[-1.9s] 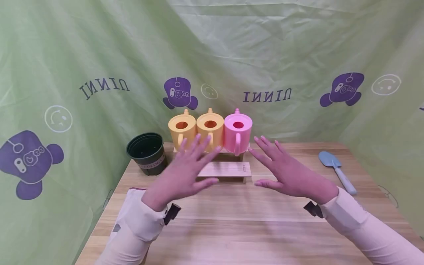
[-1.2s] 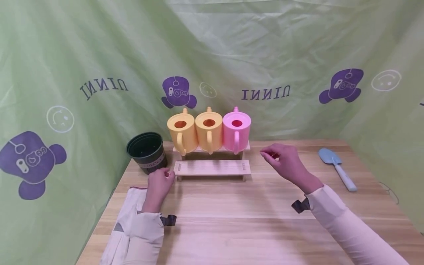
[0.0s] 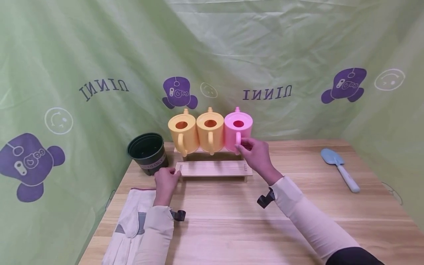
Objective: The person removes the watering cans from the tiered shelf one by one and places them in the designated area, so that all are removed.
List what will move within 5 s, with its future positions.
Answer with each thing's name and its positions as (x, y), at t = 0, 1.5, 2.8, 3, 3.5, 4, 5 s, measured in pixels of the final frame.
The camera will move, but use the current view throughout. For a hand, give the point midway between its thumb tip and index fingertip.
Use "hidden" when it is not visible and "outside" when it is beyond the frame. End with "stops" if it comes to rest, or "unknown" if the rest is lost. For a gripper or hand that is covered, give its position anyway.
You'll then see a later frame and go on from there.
pink watering can: (238, 131) (269, 143) (263, 153) (262, 153) (257, 157) stops
right hand: (237, 143) (274, 156) (266, 166) (267, 164) (240, 130) (210, 143) (213, 141)

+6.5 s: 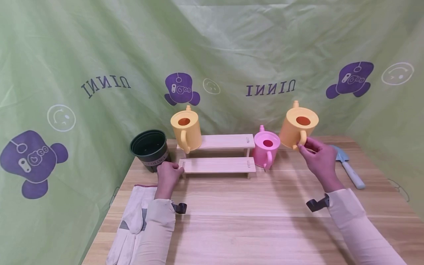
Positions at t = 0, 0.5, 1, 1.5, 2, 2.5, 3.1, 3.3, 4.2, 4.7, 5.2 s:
yellow watering can: (298, 128) (295, 139) (291, 148) stops
yellow watering can: (186, 130) (186, 130) (186, 130) (186, 130) (186, 130) (186, 130) (186, 127) (187, 127) (228, 116) (281, 114) (331, 118)
right hand: (301, 142) (298, 153) (293, 160) (295, 157) (251, 121) (185, 140) (181, 141) (183, 140) (230, 131) (284, 129) (336, 131)

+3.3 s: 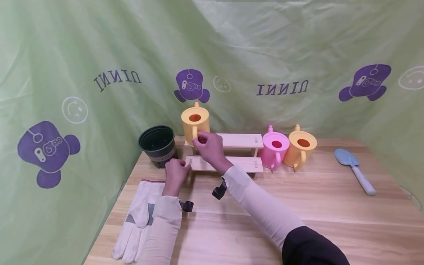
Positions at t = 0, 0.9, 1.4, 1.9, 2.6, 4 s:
yellow watering can: (195, 124) (238, 115) (292, 115) (345, 121) (342, 138) (332, 155)
right hand: (192, 137) (240, 130) (295, 130) (350, 134) (351, 149) (347, 166)

